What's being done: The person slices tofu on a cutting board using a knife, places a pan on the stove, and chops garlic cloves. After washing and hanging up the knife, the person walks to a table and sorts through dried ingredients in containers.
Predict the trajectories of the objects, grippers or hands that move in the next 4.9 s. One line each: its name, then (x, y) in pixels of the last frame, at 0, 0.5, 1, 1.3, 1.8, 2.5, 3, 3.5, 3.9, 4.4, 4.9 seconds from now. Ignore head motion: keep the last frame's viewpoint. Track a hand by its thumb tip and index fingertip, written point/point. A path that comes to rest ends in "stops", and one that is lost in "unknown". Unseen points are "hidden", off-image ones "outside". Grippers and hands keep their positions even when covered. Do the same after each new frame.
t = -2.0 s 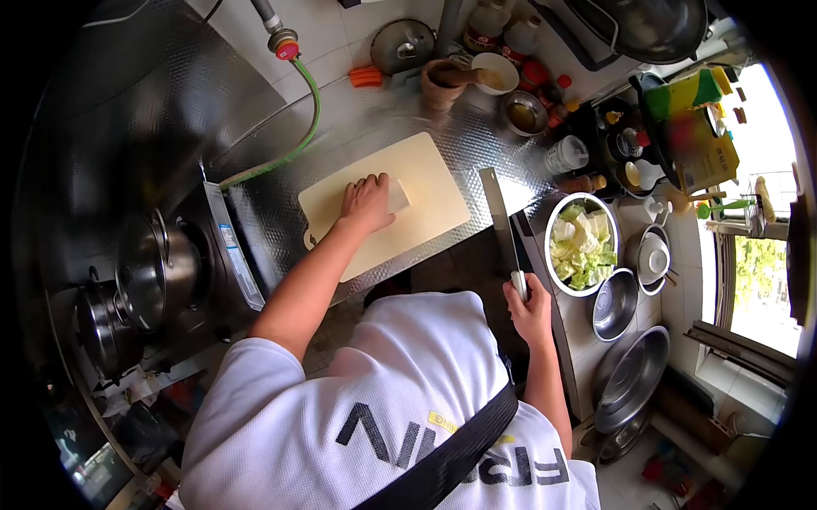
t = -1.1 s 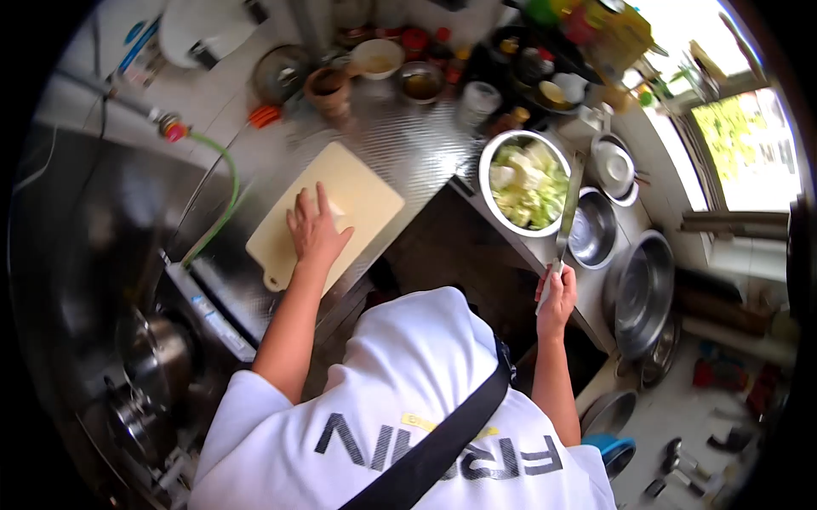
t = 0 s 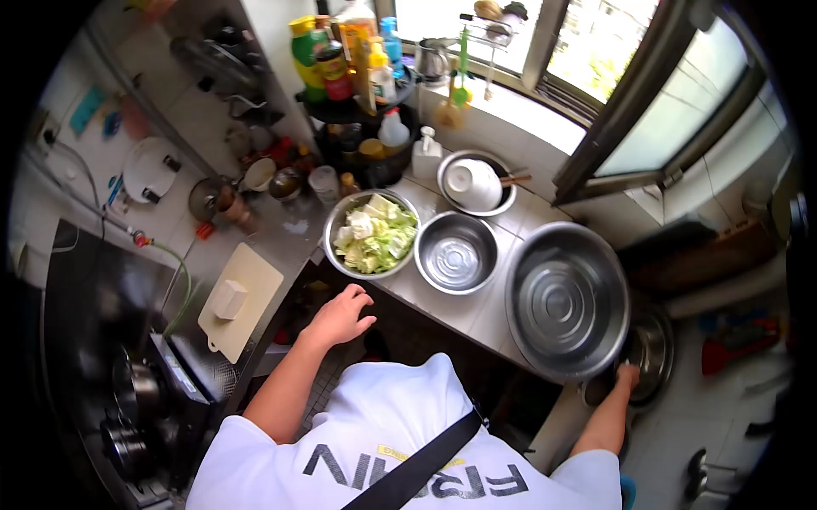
white tofu block: (229, 300) (229, 300) (229, 300) (229, 300) (229, 300) (231, 299) (253, 295) (239, 302) (251, 297) stops
black-handled kitchen knife: hidden hidden (228, 33) (210, 22) (236, 214) (248, 259) (264, 278) (262, 277) (264, 270) (235, 280) (230, 299)
left hand: (372, 321)/(369, 305) (307, 247)/(303, 248) (234, 271)/(229, 270) (226, 277)/(222, 276) (262, 283)/(261, 283) (214, 312)/(207, 309) (233, 304)/(228, 277) (211, 291)/(216, 287) (223, 286)/(210, 300) (227, 301)/(230, 302) (222, 300)/(225, 303)
right hand: (624, 366)/(626, 369) (430, 218)/(425, 204) (227, 40)/(224, 27) (237, 28)/(249, 13) (247, 257)/(257, 256) (258, 295)/(260, 291) (271, 306)/(278, 310) (268, 305)/(278, 308) (270, 295)/(280, 296) (245, 291)/(254, 306) (238, 309)/(249, 323)

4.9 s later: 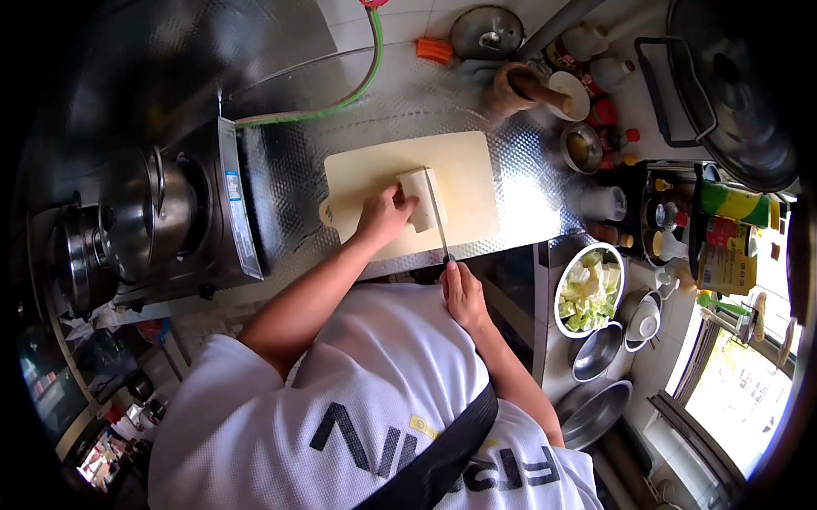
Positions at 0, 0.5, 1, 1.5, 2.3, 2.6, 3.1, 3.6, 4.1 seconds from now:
right hand: (453, 263)/(446, 282) (447, 263)/(444, 278) (447, 261)/(442, 278) (445, 262)/(441, 278) (443, 261)/(441, 278) (444, 260)/(440, 277) (441, 262)/(442, 277) (433, 253)/(435, 267) (431, 247)/(430, 259)

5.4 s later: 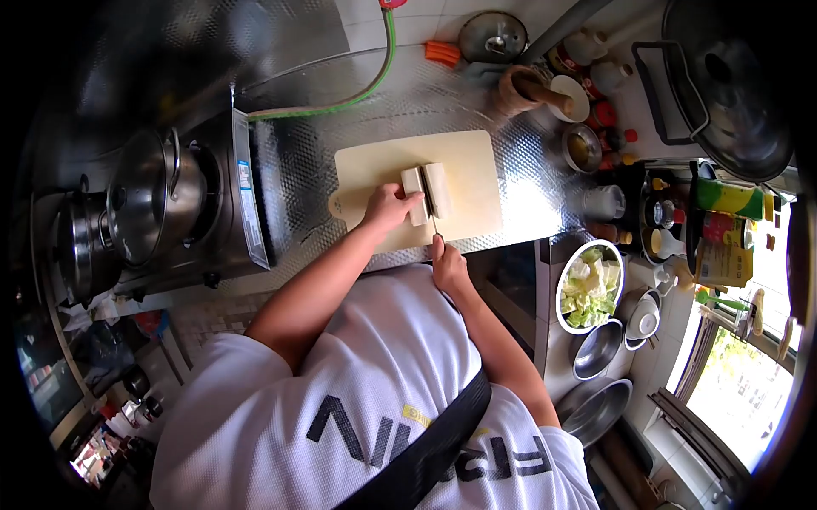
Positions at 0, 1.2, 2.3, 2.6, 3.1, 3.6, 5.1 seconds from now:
white tofu block: (425, 193) (428, 191) (422, 187) (424, 190) (443, 203) (450, 187) (448, 192)
black-handled kitchen knife: (430, 209) (475, 241) (496, 219) (497, 221) (497, 218) (493, 214) (456, 207)
left hand: (420, 196)/(414, 196) (428, 199)/(412, 197) (437, 200)/(402, 178) (423, 205)/(405, 173) (433, 201)/(439, 190) (446, 198)/(443, 186) (439, 196)/(429, 212)
right hand: (434, 238)/(437, 254) (483, 282)/(477, 302) (507, 253)/(496, 271) (508, 256)/(498, 275) (503, 255)/(488, 275) (497, 249)/(482, 270) (455, 248)/(446, 265)

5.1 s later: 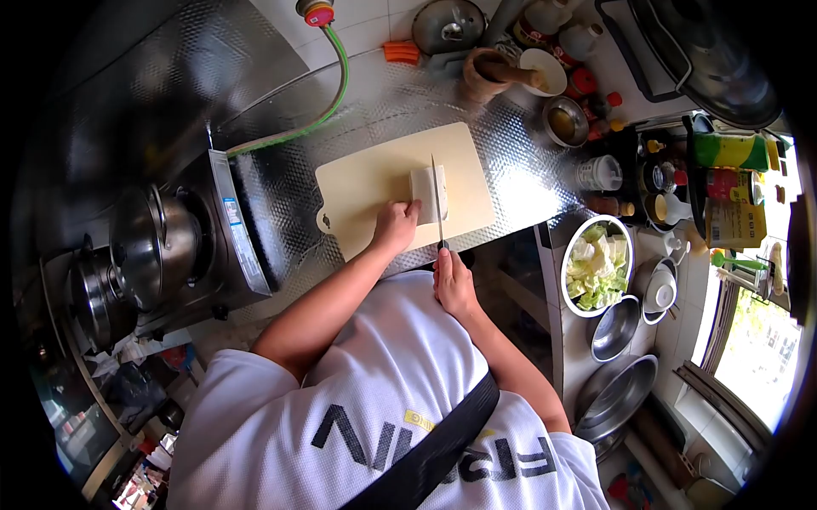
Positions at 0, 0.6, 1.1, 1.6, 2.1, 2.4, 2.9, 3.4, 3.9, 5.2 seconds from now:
black-handled kitchen knife: (438, 208) (437, 208) (437, 210) (437, 210) (436, 229) (436, 234) (450, 267) (427, 213) (428, 211) (426, 234)
left hand: (420, 200)/(413, 217) (420, 202)/(410, 215) (415, 200)/(412, 217) (418, 204)/(412, 213) (444, 213)/(445, 195) (445, 212)/(448, 193) (450, 208)/(453, 193) (408, 201)/(400, 194) (415, 209)/(413, 205) (421, 226)/(454, 206)
right hand: (443, 251)/(438, 268) (436, 244)/(432, 255) (442, 240)/(433, 264) (438, 243)/(432, 262) (435, 246)/(433, 259) (433, 255)/(434, 267) (463, 315)/(464, 329) (430, 258)/(427, 277) (429, 255)/(425, 272) (423, 246)/(424, 250)

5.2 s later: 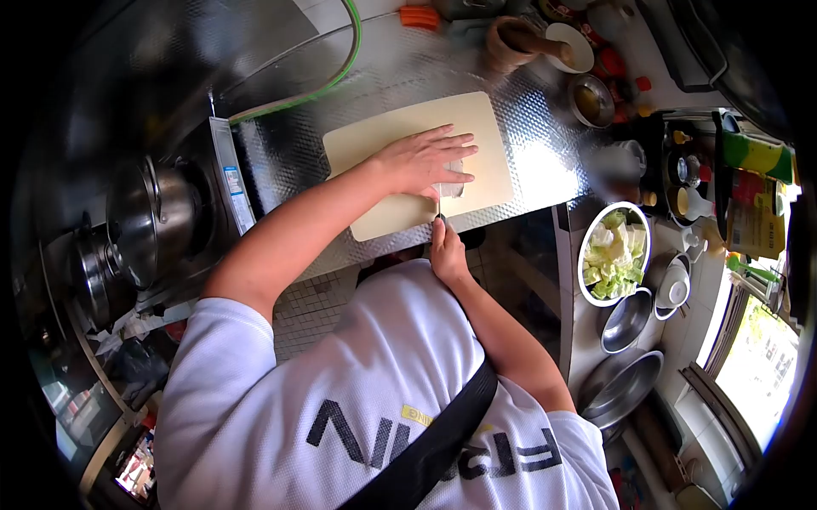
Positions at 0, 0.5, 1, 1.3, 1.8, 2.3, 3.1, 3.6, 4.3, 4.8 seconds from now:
white tofu block: (449, 175) (450, 170) (450, 171) (451, 171) (444, 163) (444, 152) (446, 150) (434, 156) stops
black-handled kitchen knife: (439, 208) (438, 211) (442, 223) (447, 239) (553, 223) (501, 188) (496, 191) (494, 168) (450, 180) (447, 175)
left hand: (436, 199)/(472, 179) (448, 198)/(473, 184) (448, 197)/(473, 184) (449, 197)/(474, 184) (460, 174)/(402, 153) (464, 170)/(411, 150) (427, 166)/(439, 122) (432, 177)/(422, 136) stops
right hand: (436, 220)/(437, 224) (437, 225)/(436, 233) (442, 249)/(441, 266) (451, 277)/(453, 295) (532, 261)/(537, 272) (495, 230)/(502, 237) (497, 235)/(507, 233) (503, 219)/(495, 241) (462, 225)/(464, 244) (454, 213)/(457, 227)

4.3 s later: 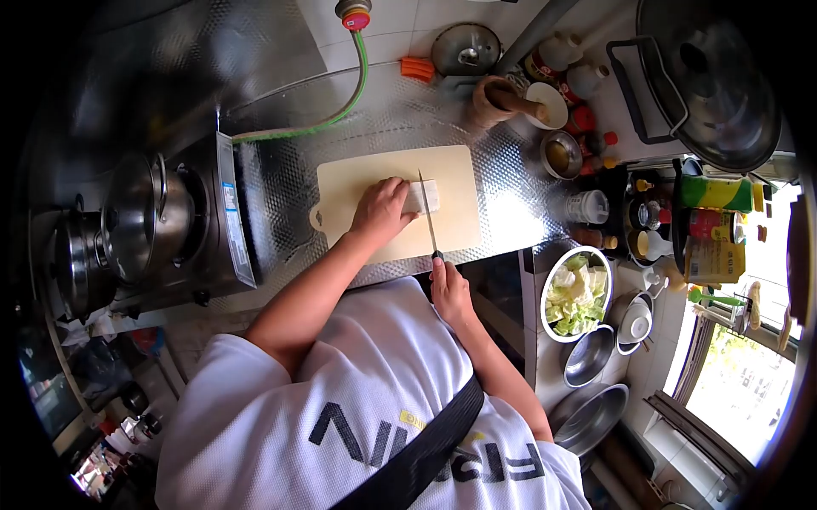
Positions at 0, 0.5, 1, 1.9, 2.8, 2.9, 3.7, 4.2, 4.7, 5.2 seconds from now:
white tofu block: (417, 196) (418, 196) (416, 198) (403, 200) (399, 201) stops
black-handled kitchen knife: (429, 221) (426, 216) (426, 222) (424, 210) (408, 217) (408, 219) (411, 222) (405, 206) (396, 216) (396, 220)
left hand: (413, 215)/(407, 184) (413, 215)/(409, 184) (397, 217)/(403, 182) (398, 220)/(391, 183) (397, 218)/(391, 186) (398, 219)/(392, 185) (389, 221)/(389, 185) (384, 223)/(376, 182) stops
right hand: (437, 261)/(437, 279) (429, 251)/(431, 265) (427, 248)/(428, 261) (429, 250)/(424, 268) (411, 254)/(412, 272) (409, 252)/(412, 267) (420, 250)/(414, 277) (410, 252)/(407, 269) (400, 256)/(401, 272) (397, 251)/(399, 267)

